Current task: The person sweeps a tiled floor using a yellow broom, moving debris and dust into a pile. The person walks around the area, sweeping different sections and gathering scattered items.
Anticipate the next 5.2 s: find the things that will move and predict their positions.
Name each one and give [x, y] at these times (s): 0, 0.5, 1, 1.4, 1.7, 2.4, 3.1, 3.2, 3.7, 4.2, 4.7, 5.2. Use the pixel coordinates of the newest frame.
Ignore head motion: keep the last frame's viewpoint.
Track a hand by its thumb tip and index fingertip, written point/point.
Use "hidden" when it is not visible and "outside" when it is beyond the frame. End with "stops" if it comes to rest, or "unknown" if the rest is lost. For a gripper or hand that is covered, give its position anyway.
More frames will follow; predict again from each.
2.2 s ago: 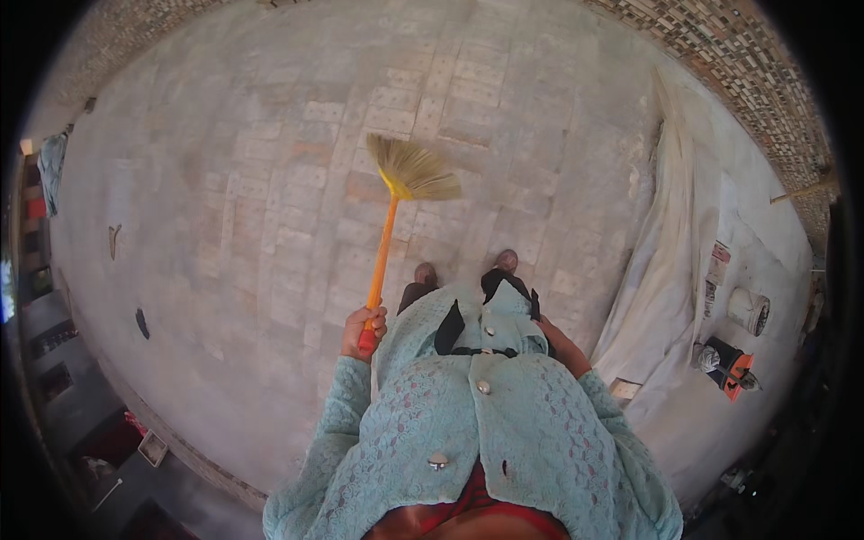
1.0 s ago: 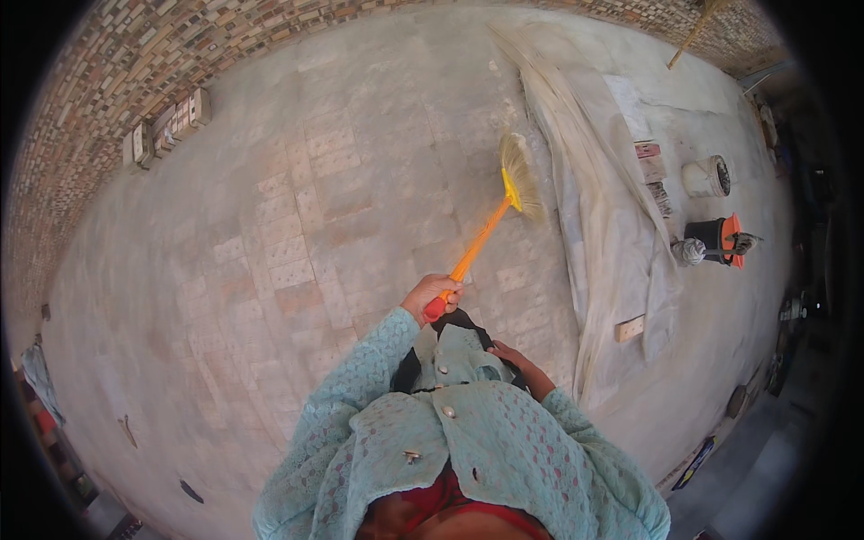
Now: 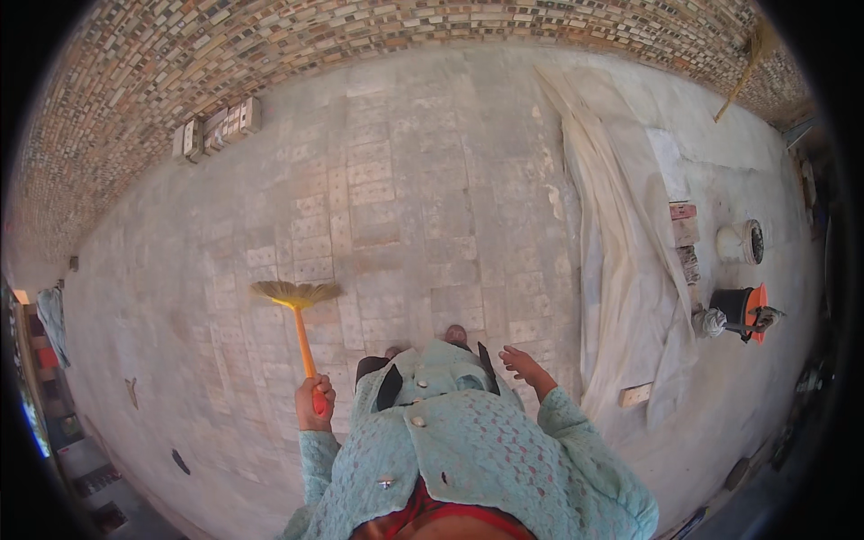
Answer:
yellow broom with orange handle: [301, 328] [361, 198] [436, 132] [346, 106] [341, 71] [472, 10] [442, 15] [420, 17] [371, 24] [357, 25] [288, 81] [278, 46]
left hand: [317, 378]/[318, 376] [353, 292]/[358, 284] [410, 193]/[410, 196] [357, 159]/[355, 161] [354, 112]/[355, 116] [400, 17]/[413, 26] [378, 79]/[380, 88] [368, 83]/[369, 91] [364, 109]/[365, 117] [377, 130]/[378, 139] [385, 153]/[386, 160] [352, 164]/[355, 171]
right hand: [502, 354]/[507, 348] [496, 261]/[499, 248] [542, 294]/[540, 290] [537, 168]/[536, 169] [488, 99]/[491, 104] [466, 23]/[468, 24] [442, 30]/[443, 31] [427, 27]/[428, 29] [408, 19]/[404, 23] [376, 28]/[377, 33] [316, 48]/[316, 52] [312, 23]/[311, 27]

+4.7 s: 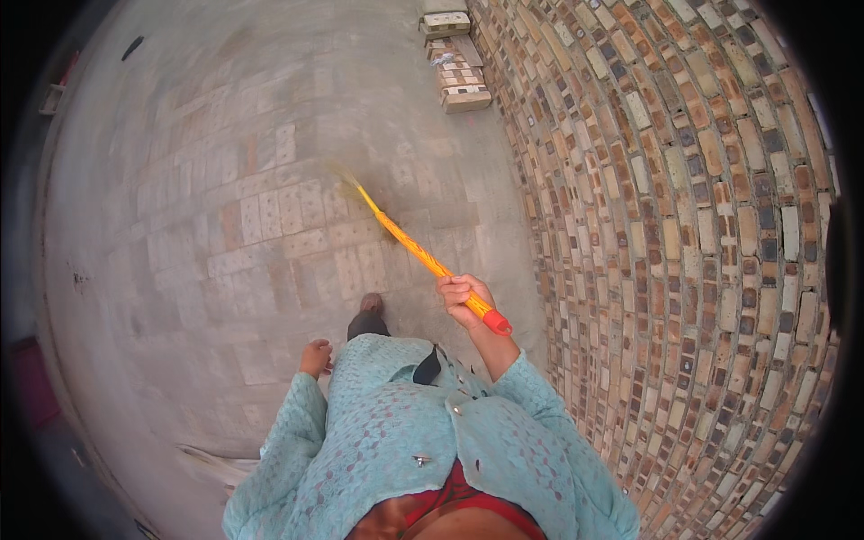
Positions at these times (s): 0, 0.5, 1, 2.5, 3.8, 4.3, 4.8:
yellow broom with orange handle: [404, 239] [497, 187] [474, 173] [399, 30] [380, 98] [273, 100] [264, 192]
left hand: [330, 349]/[330, 343] [322, 307]/[321, 304] [339, 314]/[336, 310] [361, 221]/[357, 221] [372, 240]/[371, 242] [395, 255]/[393, 258] [369, 250]/[368, 252]
right hand: [457, 278]/[450, 279] [524, 247]/[518, 246] [493, 203]/[488, 205] [431, 42]/[426, 44] [409, 48]/[413, 53] [332, 77]/[318, 82] [316, 95]/[313, 110]

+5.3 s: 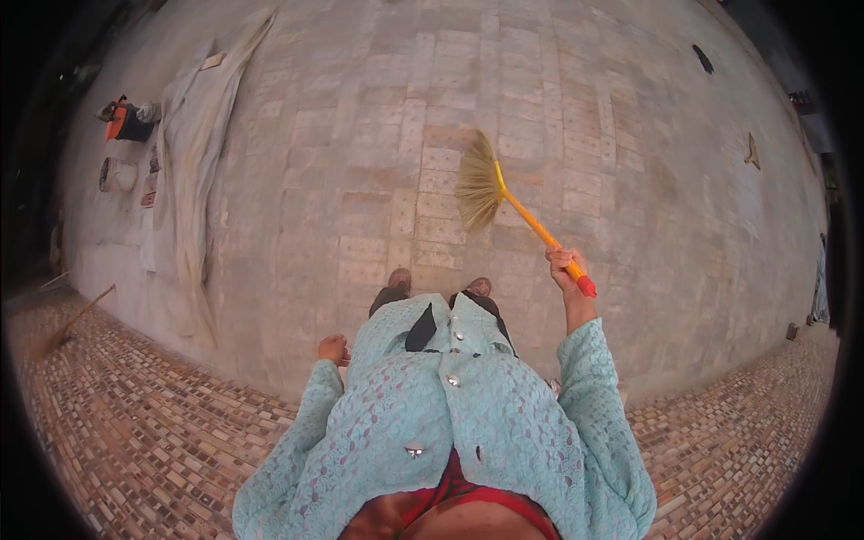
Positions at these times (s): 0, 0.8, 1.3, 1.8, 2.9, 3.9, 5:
yellow broom with orange handle: [521, 211] [576, 314] [607, 227] [599, 226] [658, 216] [563, 169] [446, 156]
left hand: [344, 340]/[344, 335] [365, 301]/[366, 297] [364, 316]/[361, 309] [376, 310]/[374, 306] [442, 221]/[440, 222] [461, 224]/[456, 221] [426, 230]/[430, 233]
right hand: [563, 250]/[555, 248] [585, 325]/[581, 323] [617, 257]/[615, 254] [613, 244]/[610, 240] [646, 212]/[643, 210] [639, 179]/[627, 182] [543, 129]/[537, 134]

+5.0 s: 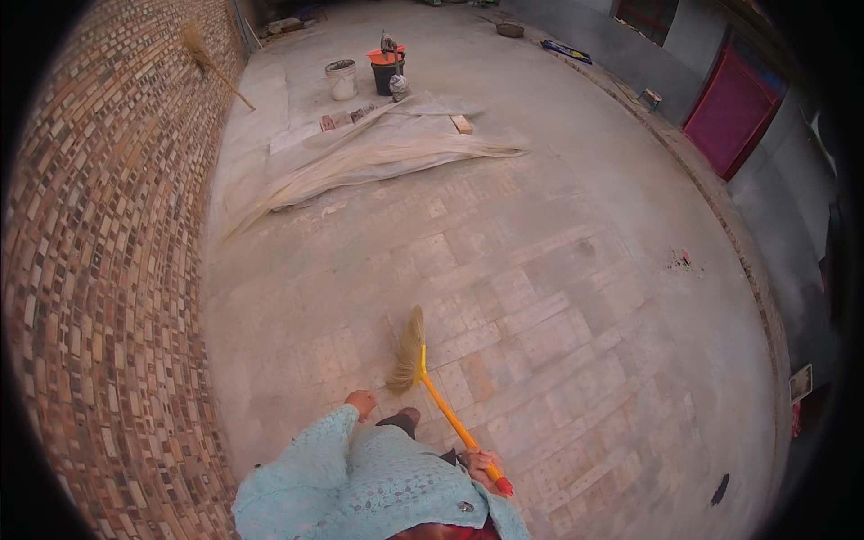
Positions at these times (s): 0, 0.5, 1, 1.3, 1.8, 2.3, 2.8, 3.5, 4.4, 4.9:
yellow broom with orange handle: [433, 393] [554, 436] [520, 357] [462, 353] [560, 397] [599, 440] [592, 417] [583, 307] [650, 378] [618, 329]
left hand: [372, 401]/[372, 405] [362, 438]/[362, 439] [363, 439]/[366, 441] [355, 446]/[357, 449] [371, 432]/[373, 437] [390, 426]/[387, 430] [403, 418]/[402, 422] [449, 369]/[449, 371] [465, 369]/[461, 367] [465, 368]/[463, 371]
right hand: [501, 455]/[494, 452] [582, 463]/[577, 462] [544, 425]/[535, 415] [508, 379]/[503, 376] [594, 430]/[591, 426] [601, 469]/[598, 465] [612, 452]/[609, 449] [604, 375]/[597, 367] [659, 404]/[656, 402] [639, 390]/[629, 380]

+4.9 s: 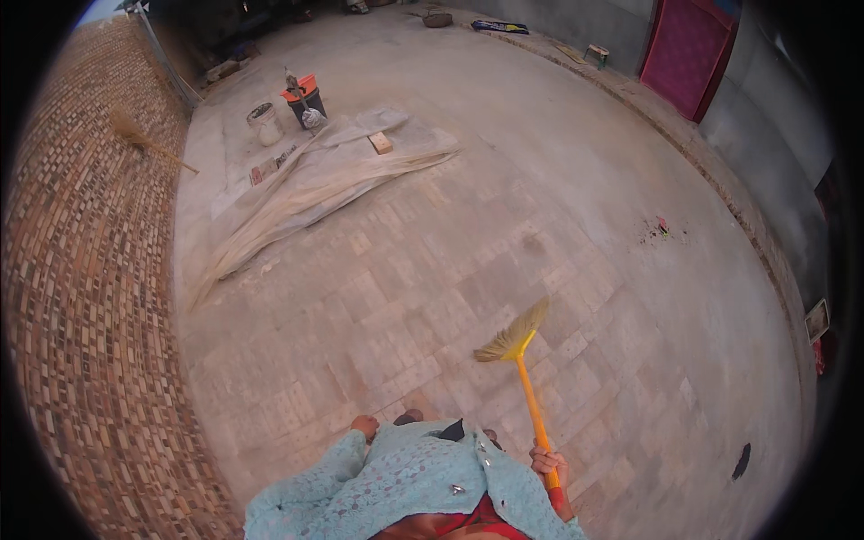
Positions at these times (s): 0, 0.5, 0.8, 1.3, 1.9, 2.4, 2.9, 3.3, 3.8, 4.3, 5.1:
yellow broom with orange handle: [527, 383] [537, 412] [591, 406] [582, 314] [507, 269] [616, 317] [637, 289] [572, 289] [648, 330] [669, 292] [688, 273]
left hand: [378, 423]/[379, 426] [386, 423]/[386, 425] [402, 417]/[402, 420] [456, 436]/[455, 435] [483, 369]/[486, 373] [511, 348]/[520, 350] [532, 320]/[530, 325] [531, 302]/[529, 311] [547, 298]/[545, 306] [577, 295]/[573, 302] [525, 283]/[522, 287]
right hand: [553, 455]/[542, 442] [573, 450]/[569, 448] [606, 446]/[602, 443] [599, 387]/[591, 373] [550, 299]/[545, 299] [651, 348]/[646, 347] [650, 355]/[642, 344] [604, 335]/[598, 333] [661, 365]/[657, 363] [674, 348]/[669, 341] [691, 306]/[689, 306]

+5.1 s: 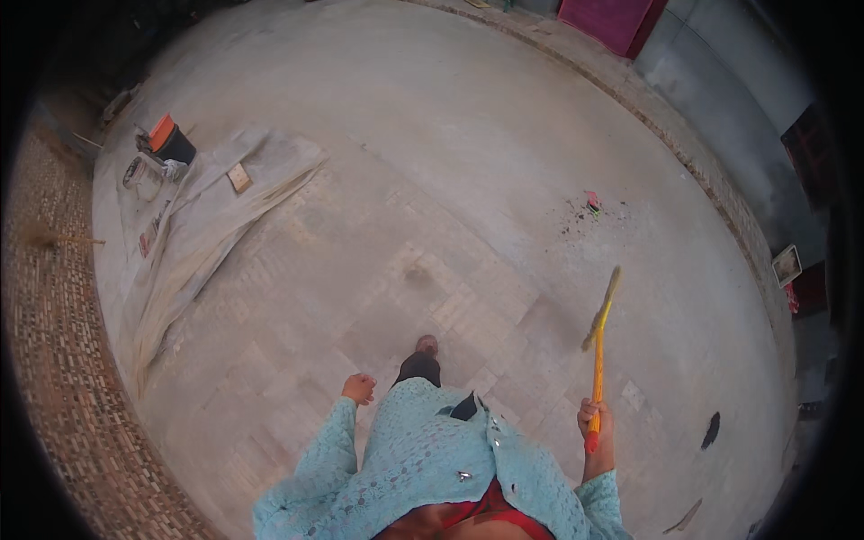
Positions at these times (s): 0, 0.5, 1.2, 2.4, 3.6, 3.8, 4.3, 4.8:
yellow broom with orange handle: [599, 352] [513, 270] [641, 320] [590, 234] [615, 206] [664, 219] [623, 196] [633, 225]
small pile of debris and colored scraps: [590, 205] [590, 205] [590, 205] [590, 205] [611, 184] [657, 190] [681, 184] [681, 184]
left hand: [374, 382]/[374, 383] [387, 339]/[386, 342] [425, 327]/[424, 332] [435, 303]/[433, 308] [480, 229]/[476, 234] [483, 233]/[480, 238] [493, 226]/[488, 230] [479, 232]/[475, 237]
right hand: [595, 403]/[593, 402] [552, 347]/[545, 341] [652, 354]/[649, 352] [619, 268]/[615, 266] [636, 238]/[632, 236] [668, 247]/[666, 247] [653, 255]/[645, 250] [649, 258]/[644, 256]

